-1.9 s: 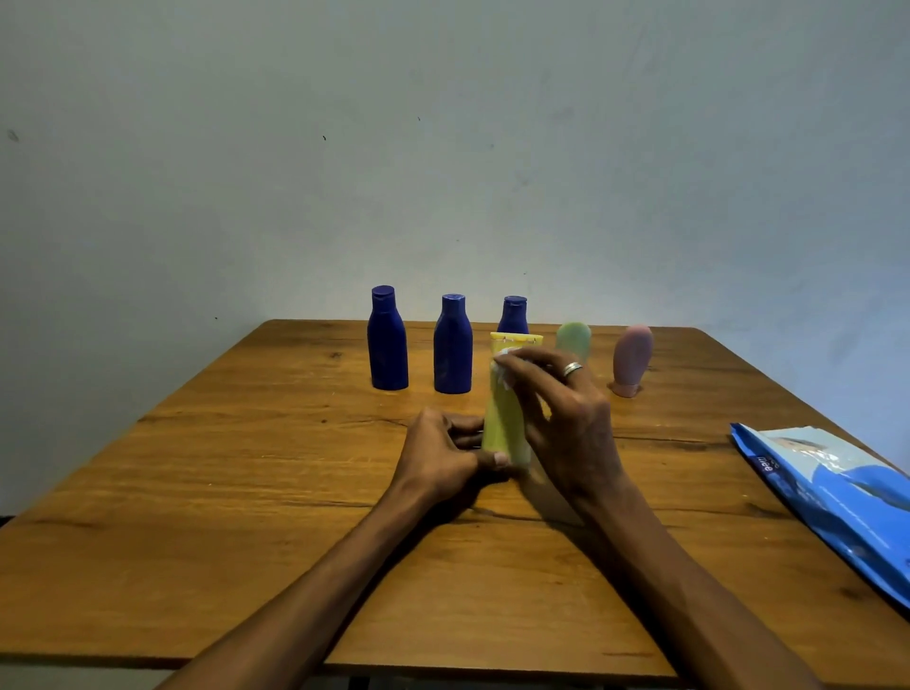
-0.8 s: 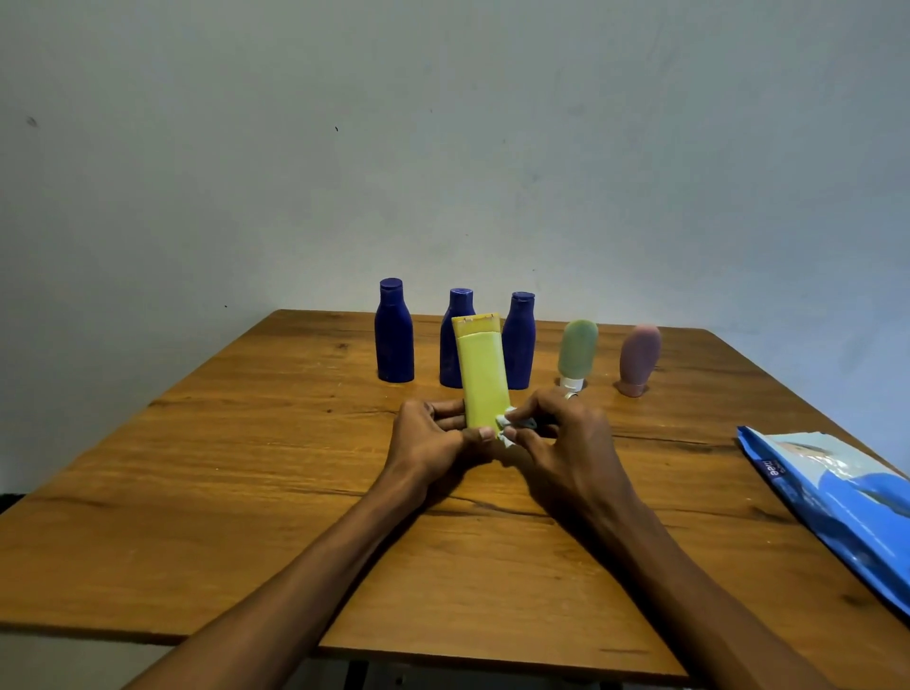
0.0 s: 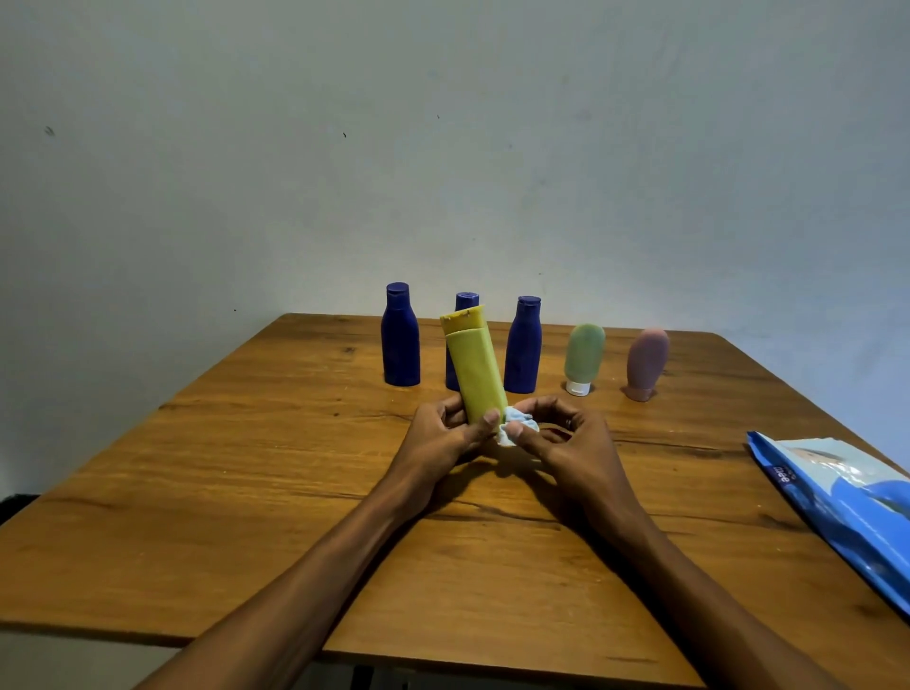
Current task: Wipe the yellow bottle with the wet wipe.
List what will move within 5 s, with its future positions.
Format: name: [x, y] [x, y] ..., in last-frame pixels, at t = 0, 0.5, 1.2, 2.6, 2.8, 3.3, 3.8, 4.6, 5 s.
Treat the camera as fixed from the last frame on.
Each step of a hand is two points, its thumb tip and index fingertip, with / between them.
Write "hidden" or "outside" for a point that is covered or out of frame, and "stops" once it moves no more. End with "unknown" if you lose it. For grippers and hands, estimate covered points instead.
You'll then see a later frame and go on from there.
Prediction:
yellow bottle: [476, 368] [487, 368] [483, 371] [485, 373] [492, 373] [491, 373] [498, 382] stops
crumpled white wet wipe: [516, 425] [508, 429] [493, 430] [501, 414] [506, 399] [507, 356] [507, 325] [494, 332] [478, 344]
left hand: [500, 415]/[495, 401] [487, 398]/[492, 393] [470, 404]/[495, 406] [471, 405]/[493, 399] [478, 407]/[502, 396] [482, 407]/[501, 390] [483, 412]/[501, 401] stops
right hand: [509, 429]/[513, 410] [500, 431]/[505, 410] [489, 439]/[490, 408] [501, 436]/[504, 400] [515, 409]/[516, 382] [519, 371]/[518, 342] [514, 335]/[517, 310] [500, 343]/[511, 315] [490, 356]/[492, 327]

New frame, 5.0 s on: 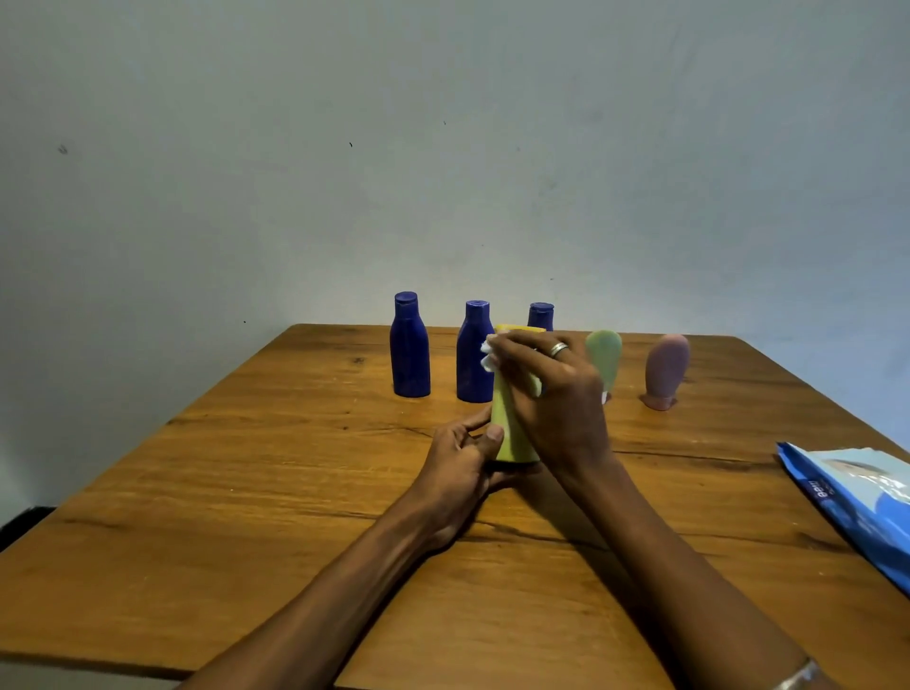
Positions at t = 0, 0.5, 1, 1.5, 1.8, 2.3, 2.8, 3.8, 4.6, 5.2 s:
yellow bottle: [508, 398] [506, 391] [507, 391] [507, 390] [498, 389] [509, 395] [476, 380] [487, 383] [466, 371] [458, 362]
crumpled white wet wipe: [489, 354] [505, 357] [515, 354] [520, 358] [488, 375] [501, 358] [469, 431] [509, 381] [501, 418] [478, 424]
left hand: [500, 427]/[515, 406] [494, 423]/[511, 403] [492, 423]/[506, 404] [492, 421]/[507, 401] [486, 421]/[504, 400] [493, 425]/[506, 404] [454, 408]/[480, 407] [488, 426]/[482, 394] [463, 412]/[457, 378] [456, 405]/[462, 389]
right hand: [501, 366]/[503, 336] [511, 371]/[513, 340] [525, 359]/[527, 335] [512, 369]/[520, 339] [491, 386]/[491, 361] [506, 361]/[508, 341] [472, 425]/[464, 407] [505, 381]/[508, 362] [492, 420]/[497, 405] [464, 435]/[472, 417]

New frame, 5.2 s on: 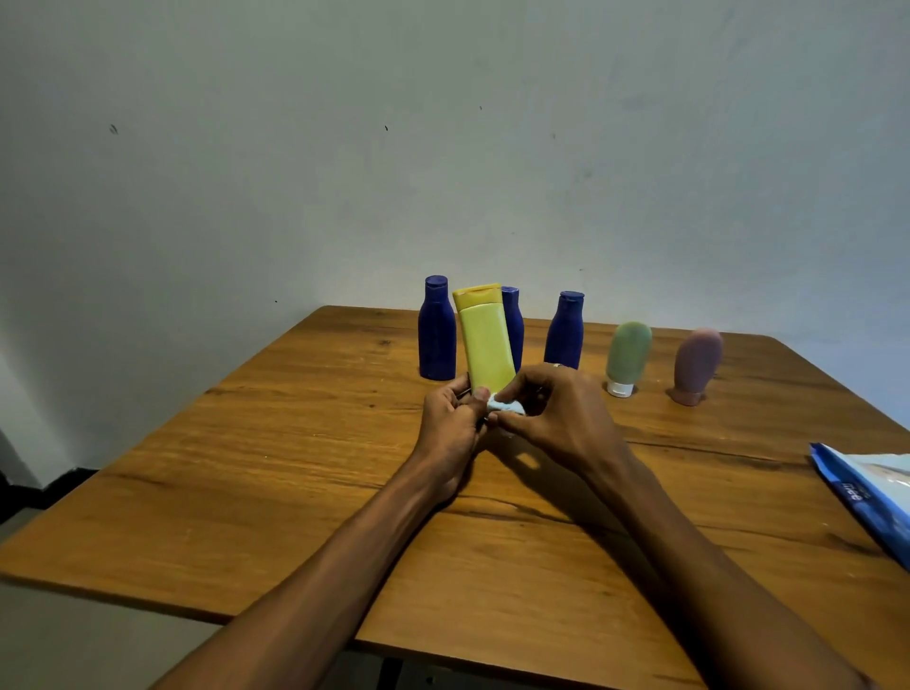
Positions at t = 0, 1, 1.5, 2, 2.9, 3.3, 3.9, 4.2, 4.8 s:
yellow bottle: [486, 346] [529, 384] [518, 387] [527, 384] [490, 360] [471, 356] [476, 353] [474, 353] [513, 377]
crumpled white wet wipe: [505, 407] [566, 316] [513, 322] [546, 319] [529, 393] [512, 412] [501, 414] [513, 410] [540, 374]
left hand: [483, 387]/[489, 373] [517, 426]/[520, 387] [511, 427]/[513, 382] [510, 418]/[511, 394] [492, 399]/[484, 366] [482, 371]/[481, 375] [463, 360]/[499, 366] [451, 363]/[494, 367] [494, 380]/[515, 378]
right hand: [491, 417]/[499, 400] [560, 333]/[555, 306] [528, 351]/[518, 313] [560, 341]/[552, 305] [513, 396]/[522, 374] [498, 419]/[511, 404] [483, 430]/[501, 411] [493, 424]/[518, 398] [534, 372]/[544, 361]

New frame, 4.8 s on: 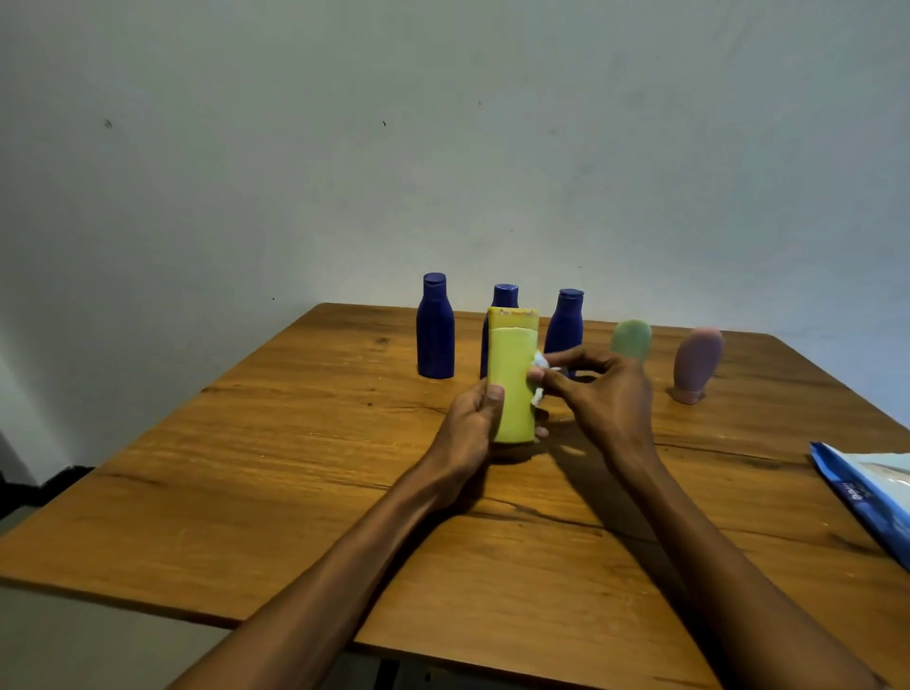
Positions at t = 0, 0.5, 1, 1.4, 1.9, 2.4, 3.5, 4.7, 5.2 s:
yellow bottle: [512, 376] [497, 370] [479, 354] [529, 386] [500, 368] [475, 356] [465, 335] [370, 330] [367, 322]
crumpled white wet wipe: [539, 373] [530, 363] [516, 380] [551, 328] [479, 384] [509, 397] [505, 401] [519, 391] [521, 392]
left hand: [493, 378]/[514, 376] [477, 377]/[499, 370] [473, 366]/[483, 357] [516, 393]/[525, 381] [469, 378]/[499, 382] [475, 375]/[476, 359] [468, 365]/[468, 342] [359, 347]/[357, 326] [356, 344]/[355, 324]
right hand: [533, 370]/[543, 360] [528, 385]/[529, 366] [514, 399]/[512, 380] [553, 344]/[559, 319] [502, 412]/[487, 390] [494, 411]/[510, 394] [505, 409]/[497, 408] [526, 396]/[515, 390] unknown

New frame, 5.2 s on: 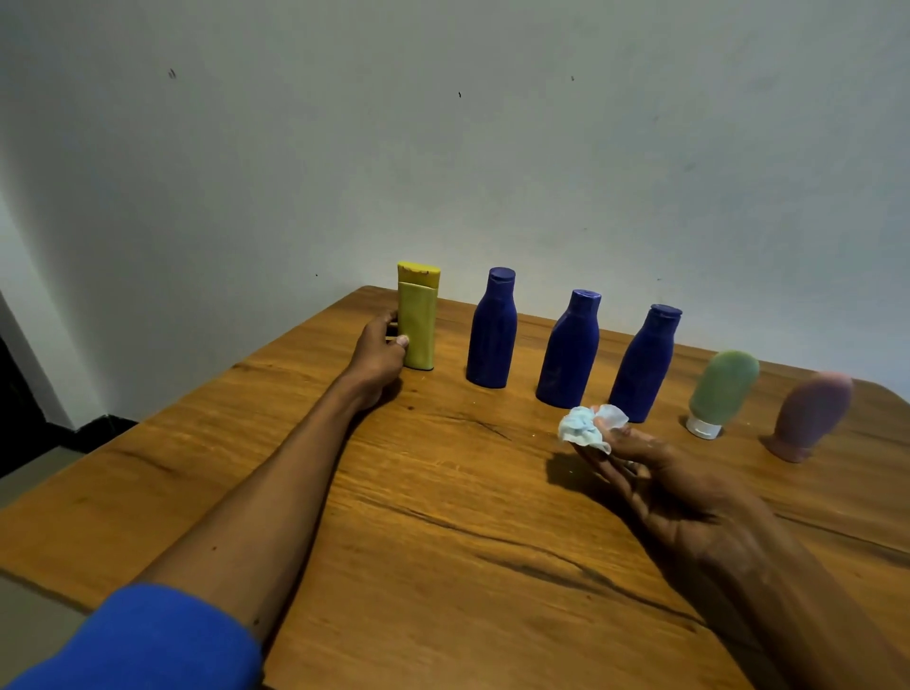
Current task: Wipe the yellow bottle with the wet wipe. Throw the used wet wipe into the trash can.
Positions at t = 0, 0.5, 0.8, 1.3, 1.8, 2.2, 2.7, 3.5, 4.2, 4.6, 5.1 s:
crumpled white wet wipe: [594, 425] [593, 424] [597, 428] [611, 425] [624, 433] [665, 457] [654, 485] [648, 472] [734, 403] [758, 370] [732, 362]
left hand: [399, 337]/[400, 315] [398, 343]/[399, 317] [396, 346]/[399, 318] [365, 358]/[364, 339] [453, 387]/[463, 378] [569, 446]/[559, 453] [570, 475]/[566, 433] [567, 461]/[560, 417] [619, 406]/[593, 383] [636, 373]/[605, 348] [620, 354]/[592, 333]

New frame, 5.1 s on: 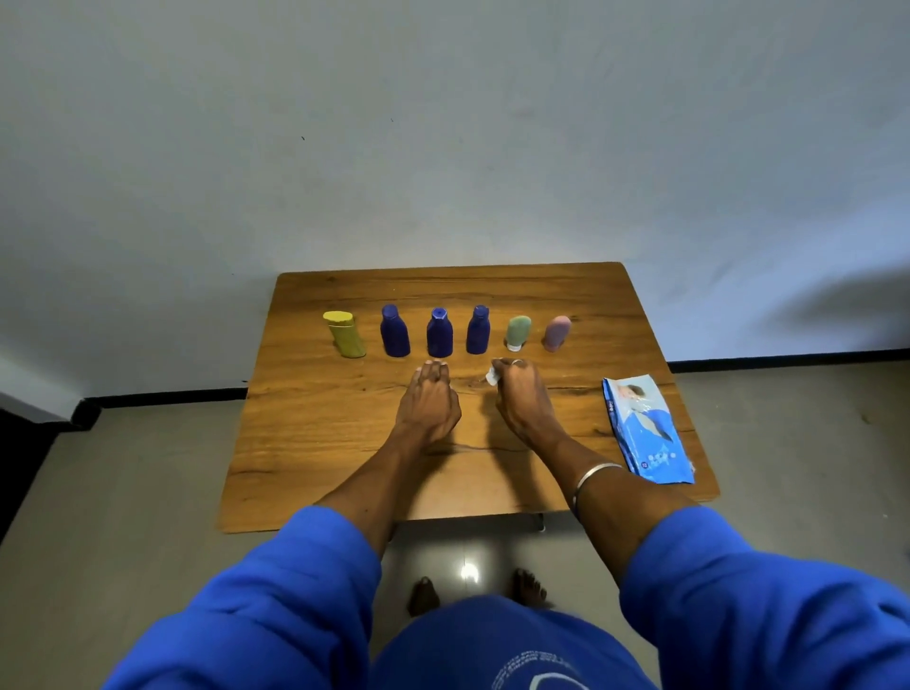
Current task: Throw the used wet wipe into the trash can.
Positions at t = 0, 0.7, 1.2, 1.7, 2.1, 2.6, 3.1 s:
crumpled white wet wipe: [492, 376] [350, 401] [218, 516] [160, 581] [173, 601] [231, 618] [276, 613]
left hand: [450, 388]/[441, 363] [303, 459]/[274, 444] [183, 603]/[144, 604] [133, 680]/outside [162, 687]/outside [241, 665]/[217, 676] [270, 652]/[262, 659]
right hand: [503, 384]/[492, 368] [371, 398]/[357, 400] [231, 509]/[229, 513] [190, 549]/[175, 573] [198, 573]/[183, 598] [235, 616]/[235, 619] [274, 611]/[272, 609]

